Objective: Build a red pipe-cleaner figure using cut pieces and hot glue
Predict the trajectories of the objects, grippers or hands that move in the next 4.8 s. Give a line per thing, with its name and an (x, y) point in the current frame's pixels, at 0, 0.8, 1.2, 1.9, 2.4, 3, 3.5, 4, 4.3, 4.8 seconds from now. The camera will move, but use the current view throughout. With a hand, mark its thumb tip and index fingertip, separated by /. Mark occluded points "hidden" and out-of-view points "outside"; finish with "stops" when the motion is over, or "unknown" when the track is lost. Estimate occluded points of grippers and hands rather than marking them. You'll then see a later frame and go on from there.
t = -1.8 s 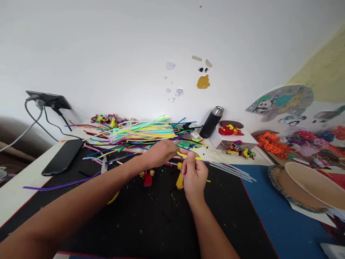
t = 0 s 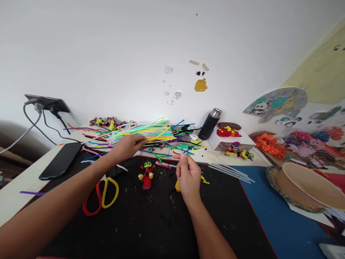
long yellow pipe cleaner: (155, 138) (154, 138) (154, 139) (159, 140) (166, 158) (169, 158) (167, 162) (159, 176) (154, 180) (150, 183)
left hand: (147, 141)/(147, 143) (148, 141)/(147, 145) (149, 144)/(148, 147) (153, 142)/(152, 146) (161, 159)/(159, 164) (142, 158)/(146, 154) (149, 145)/(149, 148) (159, 150)/(156, 150) (162, 154)/(159, 153) (164, 160)/(162, 158)
right hand: (183, 153)/(173, 159) (175, 156)/(167, 162) (171, 158)/(164, 163) (172, 156)/(164, 163) (172, 155)/(168, 162) (180, 151)/(175, 159) (183, 151)/(178, 155) (170, 157)/(165, 165) (161, 161)/(159, 171) (156, 165)/(155, 175)

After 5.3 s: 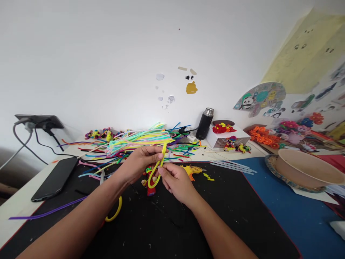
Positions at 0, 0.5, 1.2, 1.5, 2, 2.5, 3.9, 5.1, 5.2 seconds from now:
long yellow pipe cleaner: (154, 183) (152, 182) (159, 161) (161, 158) (156, 154) (153, 150) (148, 153) (152, 152) (152, 153)
left hand: (166, 158)/(165, 155) (168, 158)/(164, 158) (166, 151)/(157, 154) (167, 150)/(159, 155) (159, 147)/(154, 150) (155, 141)/(150, 144) (144, 136)/(144, 141) (152, 152)/(154, 153) (154, 152)/(154, 154)
right hand: (157, 166)/(158, 179) (156, 167)/(157, 179) (152, 173)/(158, 177) (154, 171)/(158, 177) (158, 168)/(158, 178) (154, 169)/(158, 176) (154, 171)/(160, 179) (156, 169)/(162, 179) (156, 169)/(161, 178)

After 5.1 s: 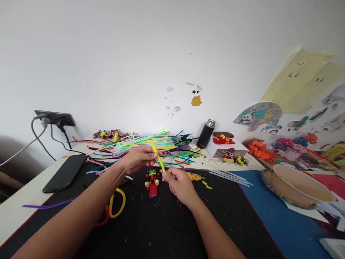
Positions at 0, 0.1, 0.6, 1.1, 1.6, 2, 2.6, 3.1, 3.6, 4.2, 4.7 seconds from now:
long yellow pipe cleaner: (158, 156) (159, 156) (159, 162) (169, 177) (172, 170) (171, 168) (171, 168) (175, 163) (175, 163) (176, 164) (174, 168)
left hand: (160, 156)/(160, 157) (161, 156)/(159, 158) (164, 163)/(154, 167) (172, 185)/(161, 188) (175, 176)/(165, 182) (174, 174)/(165, 179) (174, 178)/(164, 181) (179, 173)/(168, 183) (176, 173)/(169, 183) (173, 163)/(169, 166) (172, 174)/(165, 183)
right hand: (162, 171)/(165, 181) (162, 171)/(164, 181) (172, 163)/(172, 173) (174, 161)/(175, 174) (180, 158)/(176, 170) (177, 161)/(172, 172) (173, 164)/(169, 171) (175, 161)/(175, 170) (174, 163)/(170, 169) (177, 162)/(174, 166) (177, 162)/(172, 167)

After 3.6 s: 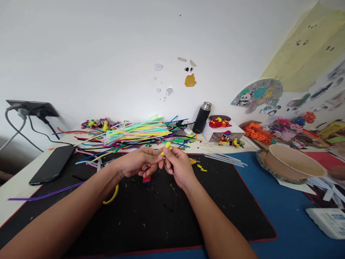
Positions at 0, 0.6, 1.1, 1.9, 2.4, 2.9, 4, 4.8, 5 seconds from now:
long yellow pipe cleaner: (165, 148) (166, 149) (164, 153) (163, 151) (157, 157) (151, 167) (159, 157) (161, 153) (160, 151)
left hand: (166, 158)/(160, 168) (163, 148)/(160, 152) (161, 159)/(155, 169) (158, 148)/(160, 147) (156, 155)/(163, 151) (154, 164)/(156, 165) (160, 156)/(158, 155) (164, 157)/(157, 155) (163, 154)/(156, 153)
right hand: (164, 148)/(161, 155) (167, 146)/(165, 152) (166, 146)/(163, 153) (163, 148)/(169, 160) (153, 160)/(157, 167) (149, 166)/(150, 174) (161, 152)/(162, 162) (163, 147)/(164, 160) (161, 150)/(160, 158)

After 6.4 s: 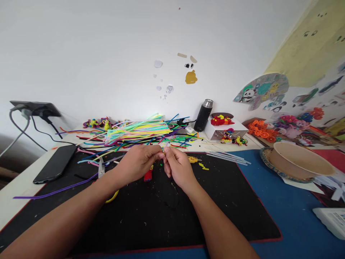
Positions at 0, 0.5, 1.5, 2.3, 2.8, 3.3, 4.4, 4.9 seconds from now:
long yellow pipe cleaner: (163, 151) (161, 152) (156, 154) (158, 152) stops
left hand: (162, 154)/(155, 162) (160, 155)/(154, 164) (161, 155)/(153, 163) (158, 156)/(152, 162) (164, 155)/(161, 153) (161, 148)/(154, 150) (159, 152)/(154, 153) (160, 155)/(154, 154)
right hand: (165, 145)/(166, 161) (162, 148)/(165, 164) (158, 151)/(158, 164) (162, 156)/(162, 165) (162, 147)/(162, 161) (160, 148)/(158, 159) (159, 150)/(158, 161) (160, 148)/(159, 158)

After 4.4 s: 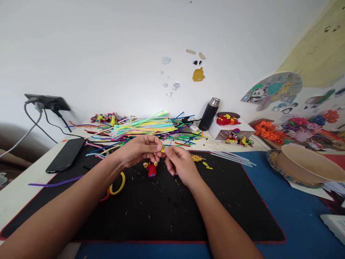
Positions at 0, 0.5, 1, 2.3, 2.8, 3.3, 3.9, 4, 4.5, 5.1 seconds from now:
long yellow pipe cleaner: (163, 150) (163, 148) (164, 148) (144, 171) (145, 168) (145, 168) (156, 154) (160, 148) (161, 138) (162, 143)
left hand: (165, 149)/(160, 150) (165, 152)/(159, 151) (167, 154)/(161, 151) (144, 126)/(145, 136) (139, 122)/(141, 134) (140, 122)/(140, 134) (150, 131)/(149, 140) (153, 134)/(156, 139) (160, 140)/(159, 141) (160, 142)/(159, 145)
right hand: (165, 147)/(163, 158) (166, 145)/(164, 156) (165, 147)/(166, 151) (144, 168)/(150, 180) (144, 164)/(152, 175) (144, 165)/(151, 176) (156, 152)/(161, 161) (161, 146)/(166, 155) (162, 136)/(165, 144) (165, 137)/(163, 145)

